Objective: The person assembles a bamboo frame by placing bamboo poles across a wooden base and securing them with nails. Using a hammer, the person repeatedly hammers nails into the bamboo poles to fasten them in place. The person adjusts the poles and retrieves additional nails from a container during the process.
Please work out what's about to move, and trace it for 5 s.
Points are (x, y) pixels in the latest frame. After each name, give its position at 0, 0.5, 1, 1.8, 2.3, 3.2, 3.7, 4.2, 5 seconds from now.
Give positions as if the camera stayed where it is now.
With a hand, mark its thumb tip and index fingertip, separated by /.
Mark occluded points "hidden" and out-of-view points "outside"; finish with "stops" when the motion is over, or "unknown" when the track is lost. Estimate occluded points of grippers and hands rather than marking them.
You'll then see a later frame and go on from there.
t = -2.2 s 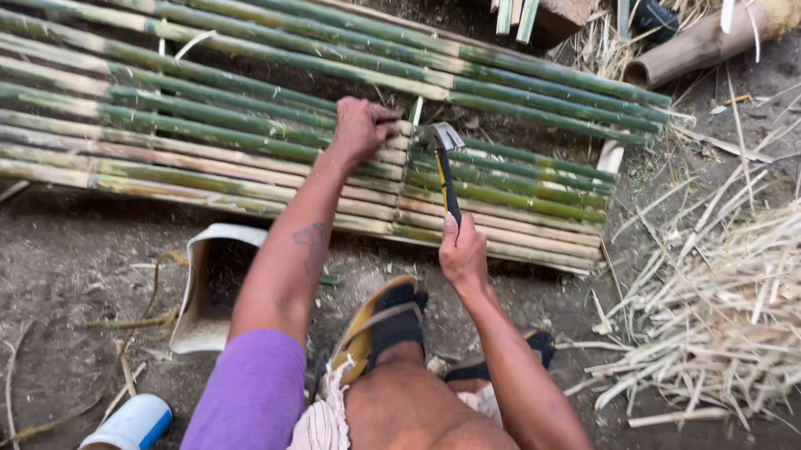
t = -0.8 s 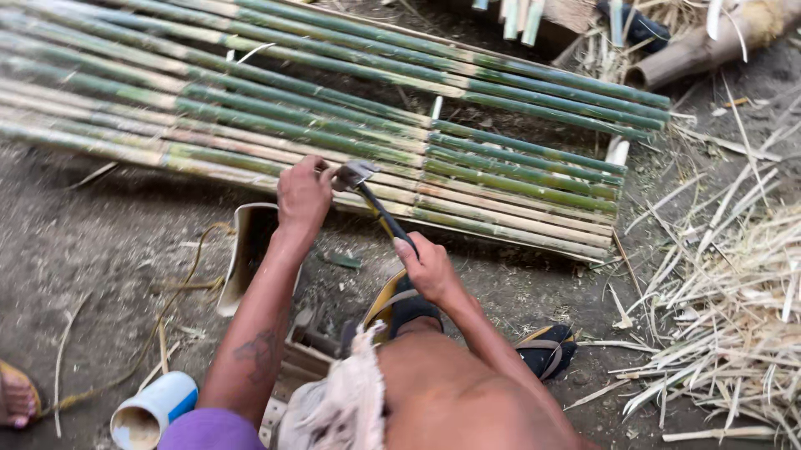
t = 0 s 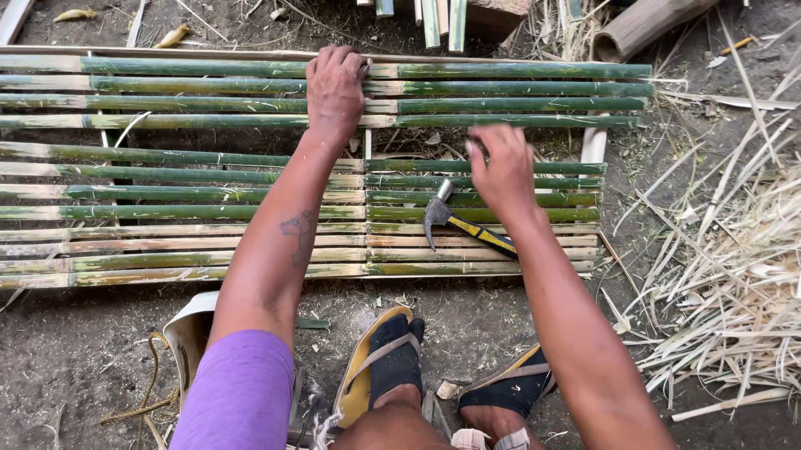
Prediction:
claw hammer with yellow and black handle: (469, 229) (469, 229) (469, 229) (469, 229) (469, 229) (484, 269) (614, 211) (611, 193) (383, 207)
green bamboo slat: (250, 121) (250, 121) (252, 152) (252, 149) (250, 150) (290, 147) (292, 148) (290, 144) (235, 133)
left hand: (358, 66)/(362, 61) (346, 64)/(347, 64) (332, 135)/(338, 129) (313, 131)/(315, 127) (331, 131)/(336, 132) (560, 158)/(567, 152) (562, 159)/(567, 154) (545, 155)/(572, 141) (266, 237)/(270, 221)
right hand: (472, 148)/(473, 136) (455, 112)/(458, 105) (518, 148)/(524, 138) (589, 157)/(594, 151) (574, 160)/(576, 157) (481, 288)/(498, 279) (582, 243)/(571, 250) (578, 232)/(568, 236) (396, 246)/(402, 243)

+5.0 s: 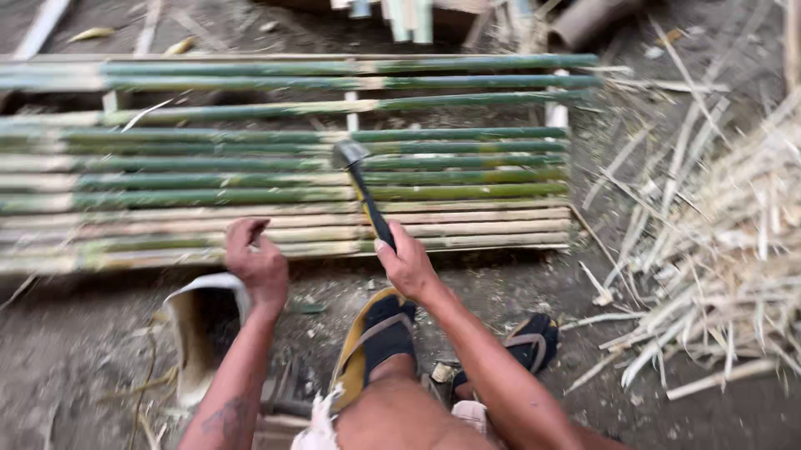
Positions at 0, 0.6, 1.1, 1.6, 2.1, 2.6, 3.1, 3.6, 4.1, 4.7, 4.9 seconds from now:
claw hammer with yellow and black handle: (368, 202) (288, 281) (360, 179) (407, 169) (405, 169) (438, 153) (412, 184) (438, 159) (390, 169) (375, 199) (326, 213)
left hand: (259, 238)/(263, 223) (258, 270)/(251, 269) (303, 171)/(303, 164) (367, 141)/(370, 138) (362, 146)/(365, 143) (344, 144)/(341, 145) (346, 147)/(340, 147) (346, 150)/(340, 149) (345, 153)/(343, 145) (323, 173)/(309, 152) (246, 277)/(244, 267)
right hand: (382, 241)/(388, 240) (328, 301)/(338, 295) (378, 219)/(384, 207) (424, 213)/(429, 214) (416, 214)/(420, 218) (428, 219)/(423, 219) (426, 207)/(413, 223) (416, 208)/(417, 213) (403, 196)/(409, 198) (397, 229)/(406, 211) (359, 245)/(351, 222)

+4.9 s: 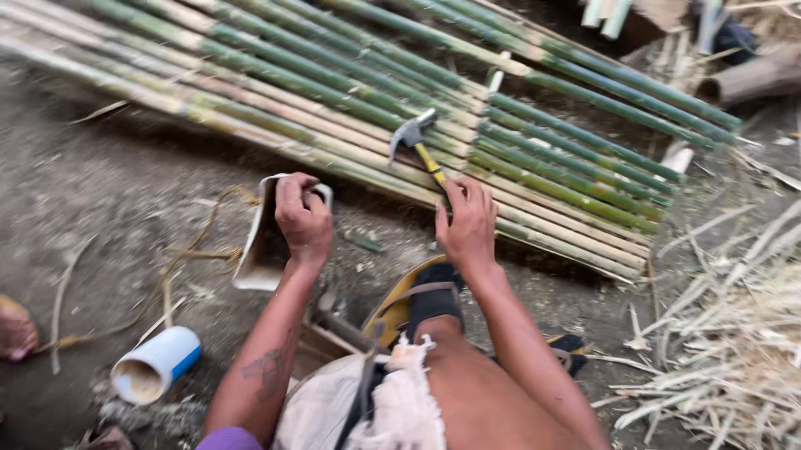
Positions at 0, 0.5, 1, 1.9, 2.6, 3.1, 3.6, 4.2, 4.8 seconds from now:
claw hammer with yellow and black handle: (428, 162) (438, 171) (422, 177) (577, 217) (594, 163) (678, 203) (673, 196) (667, 188) (660, 186)
green bamboo slat: (398, 22) (398, 22) (398, 22) (398, 22) (379, 49) (403, 50) (416, 53) (419, 45) (448, 49)
blue-green bamboo slat: (444, 5) (444, 5) (444, 5) (397, 13) (393, 17) (412, 23) stops
left hand: (310, 193)/(313, 182) (322, 192)/(314, 189) (443, 117)/(436, 113) (464, 46)/(473, 48) (434, 81)/(440, 80) (515, 139)/(529, 138) (545, 142)/(552, 140) (542, 130)/(547, 128) (624, 173)/(635, 167)
right hand: (439, 206)/(443, 181) (369, 229)/(368, 221) (423, 212)/(435, 182) (538, 217)/(538, 231) (584, 183)/(600, 166) (645, 200)/(655, 199) (633, 193)/(642, 192) (627, 187)/(638, 187) (633, 185)/(643, 187)

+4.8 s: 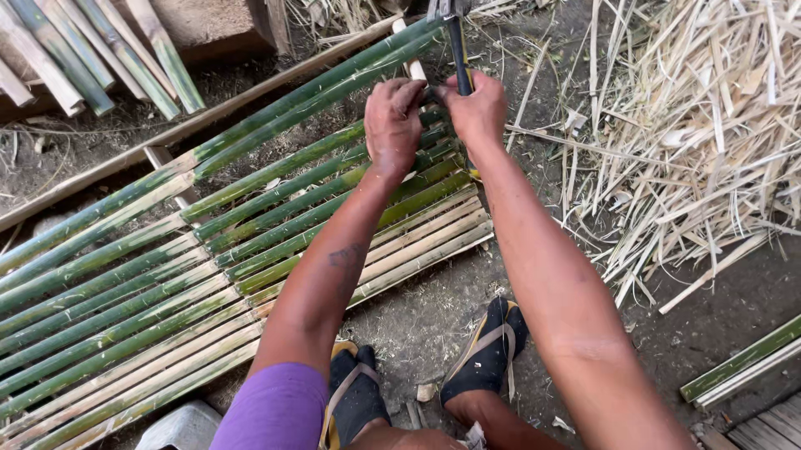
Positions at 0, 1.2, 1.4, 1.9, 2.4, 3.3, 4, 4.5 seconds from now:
claw hammer with yellow and black handle: (461, 72) (507, 144) (471, 140) (484, 117) (465, 124) (245, 359) (249, 351) (242, 340)
green bamboo slat: (94, 252) (98, 251) (98, 252) (98, 250) (102, 245) (64, 252) stops
left hand: (419, 95)/(421, 82) (410, 111)/(411, 83) (415, 114)/(412, 81) (418, 113)/(415, 84) (413, 102)/(412, 60) (238, 351)/(216, 349) (228, 337)/(210, 336) (208, 358)/(204, 361)
right hand: (442, 90)/(454, 81) (495, 210)/(496, 212) (478, 175)/(487, 179) (488, 160)/(491, 172) (484, 158)/(486, 164) (281, 360)/(294, 344) (286, 360)/(304, 343) (280, 353)/(298, 336)

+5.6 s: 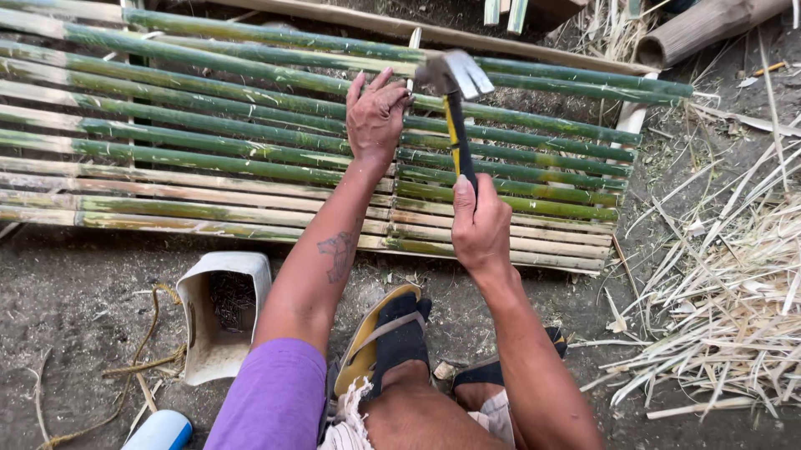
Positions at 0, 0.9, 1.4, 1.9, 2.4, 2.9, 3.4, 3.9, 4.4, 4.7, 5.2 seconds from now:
claw hammer with yellow and black handle: (458, 131) (449, 153) (449, 145) (457, 145) (436, 134) (451, 134) (425, 189) (308, 267) (319, 254) (407, 206) (508, 221)
left hand: (404, 95)/(409, 92) (394, 100)/(394, 84) (392, 99)/(395, 86) (396, 100)/(398, 90) (401, 101)/(400, 95) (408, 79)/(401, 89) (364, 78)/(364, 62) (278, 243)/(277, 239) (254, 246)/(246, 249) (349, 151)/(344, 147) (430, 50)/(444, 28)
right hand: (463, 181)/(461, 192) (455, 170)/(435, 189) (453, 181)/(442, 197) (465, 191)/(469, 195) (457, 165)/(452, 178) (457, 167)/(463, 182) (438, 217)/(441, 231) (351, 274)/(368, 273) (353, 269)/(367, 275) (423, 234)/(433, 229) (522, 218)/(531, 204)

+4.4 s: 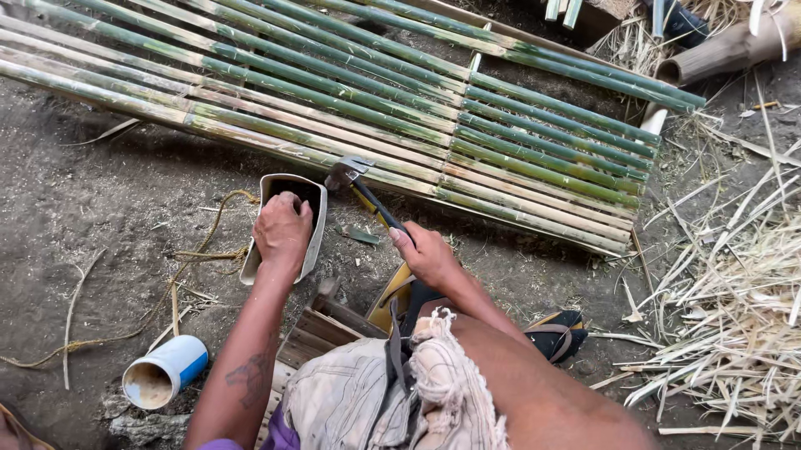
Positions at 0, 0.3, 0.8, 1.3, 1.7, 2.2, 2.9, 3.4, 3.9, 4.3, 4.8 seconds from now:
claw hammer with yellow and black handle: (374, 202) (457, 174) (541, 205) (553, 216) stops
green bamboo slat with pale patch: (394, 8) (394, 8) (394, 8) (394, 8) (394, 8) (394, 8) (393, 10) (377, 31) (369, 34) (374, 31) (375, 31)
blue-green bamboo slat: (378, 15) (378, 15) (377, 36) (378, 36) (377, 47) (361, 53) (333, 53) stops
left hand: (304, 205)/(295, 208) (408, 130)/(403, 129) (482, 70)/(497, 54) (468, 77)/(471, 74) (441, 83)/(448, 79) (433, 70)/(438, 64) (428, 48)/(429, 54) (406, 53)/(400, 56) (395, 51)/(389, 58) (404, 45)/(396, 50) (400, 43)/(393, 47)
right hand: (394, 232)/(403, 246) (461, 213)/(467, 213) (549, 216)/(558, 205) (605, 141)/(621, 131) (634, 166)/(643, 159) (625, 165)/(627, 165) (648, 149)/(658, 148) (639, 154)/(642, 153) (636, 154)/(638, 152) (627, 156)/(635, 153) (622, 154)/(631, 154)

